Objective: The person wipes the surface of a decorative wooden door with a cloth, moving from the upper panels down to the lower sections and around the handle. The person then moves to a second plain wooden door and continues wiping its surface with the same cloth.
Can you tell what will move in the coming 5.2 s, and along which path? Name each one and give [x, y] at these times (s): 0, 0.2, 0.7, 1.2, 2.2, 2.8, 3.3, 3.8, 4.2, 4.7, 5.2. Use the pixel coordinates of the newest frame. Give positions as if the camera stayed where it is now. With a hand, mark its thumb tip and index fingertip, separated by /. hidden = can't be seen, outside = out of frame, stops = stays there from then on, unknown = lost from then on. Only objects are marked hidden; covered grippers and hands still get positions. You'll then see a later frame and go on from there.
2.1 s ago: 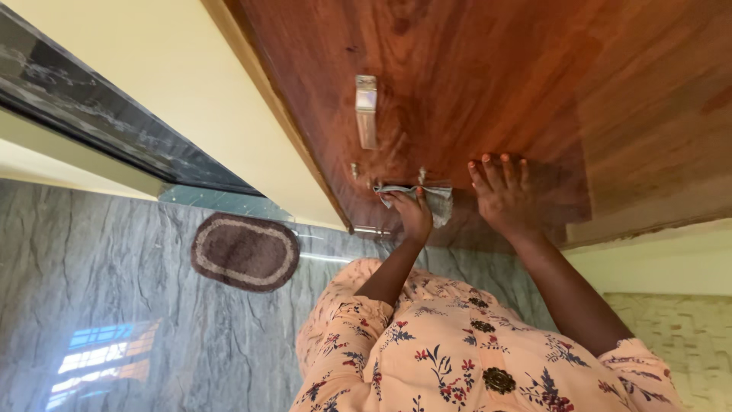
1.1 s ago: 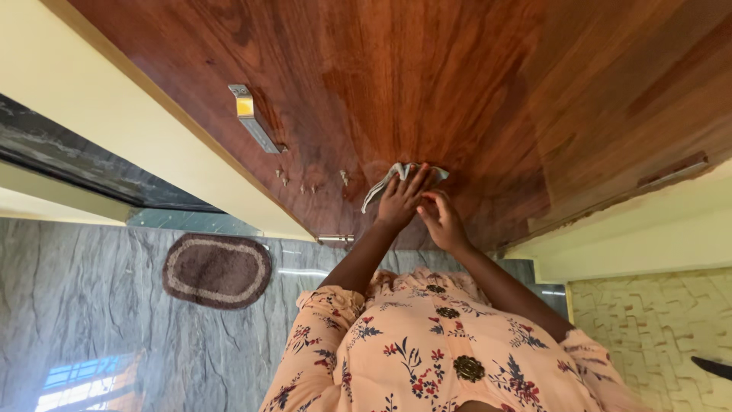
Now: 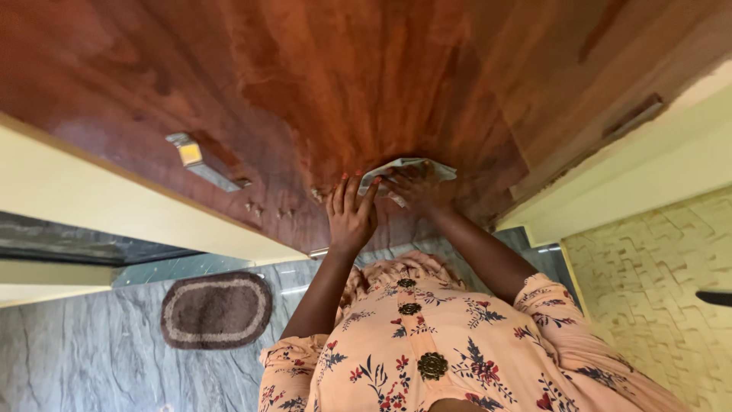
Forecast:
grey cleaning cloth: [408, 168] [438, 164] [500, 162] [564, 160] [448, 159] [382, 194] [458, 175] [584, 142] [555, 161] [462, 163] [363, 181]
left hand: [365, 198]/[374, 179] [389, 190]/[395, 170] [413, 170]/[411, 147] [416, 167]/[410, 146] [389, 180]/[400, 158] [323, 216]/[326, 194] [380, 213]/[386, 191] [400, 184]/[400, 165] [404, 184]/[400, 164] [389, 194]/[397, 168] [330, 237]/[323, 212]
right hand: [394, 197]/[381, 177] [427, 188]/[424, 161] [499, 174]/[520, 147] [554, 161]/[582, 138] [428, 177]/[431, 161] [363, 212]/[341, 206] [443, 202]/[432, 187] [554, 152]/[586, 132] [548, 162]/[569, 144] [460, 170]/[462, 160] [353, 201]/[337, 192]

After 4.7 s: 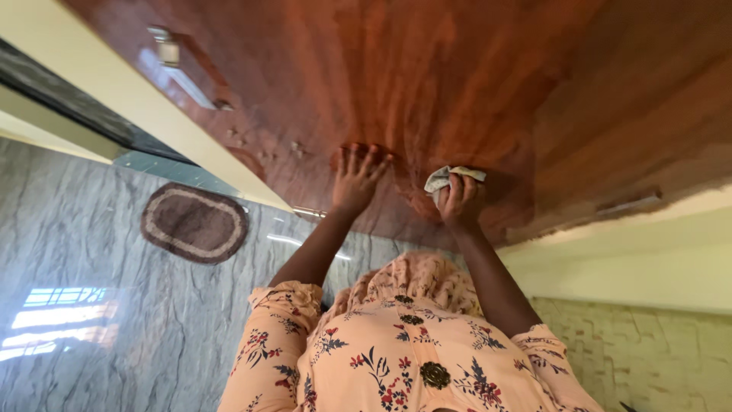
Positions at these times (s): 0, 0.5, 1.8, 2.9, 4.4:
grey cleaning cloth: [451, 176] [353, 154] [590, 209] [454, 199] [277, 176]
left hand: [372, 177]/[389, 155] [297, 192]/[298, 166] [403, 177]/[374, 149] [337, 207]/[347, 177] [231, 198]/[230, 179]
right hand: [447, 182]/[452, 173] [336, 169]/[324, 154] [563, 209]/[580, 200] [422, 199]/[415, 185] [261, 196]/[236, 174]

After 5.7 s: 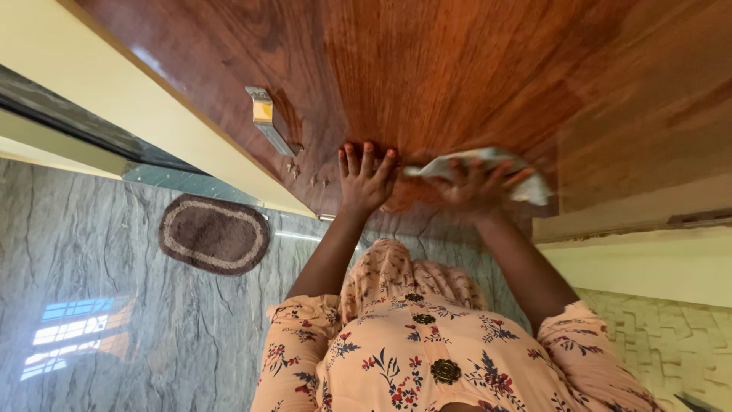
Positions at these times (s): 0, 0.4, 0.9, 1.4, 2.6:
grey cleaning cloth: [483, 167] [441, 196] [524, 201] [627, 156] [698, 195]
left hand: [397, 166]/[392, 147] [398, 168]/[391, 151] [396, 162]/[388, 146] [398, 164]/[387, 145] [515, 193]/[540, 178]
right hand: [429, 181]/[455, 161] [410, 211]/[404, 195] [494, 205]/[499, 182] [562, 160]/[628, 144] [641, 197]/outside

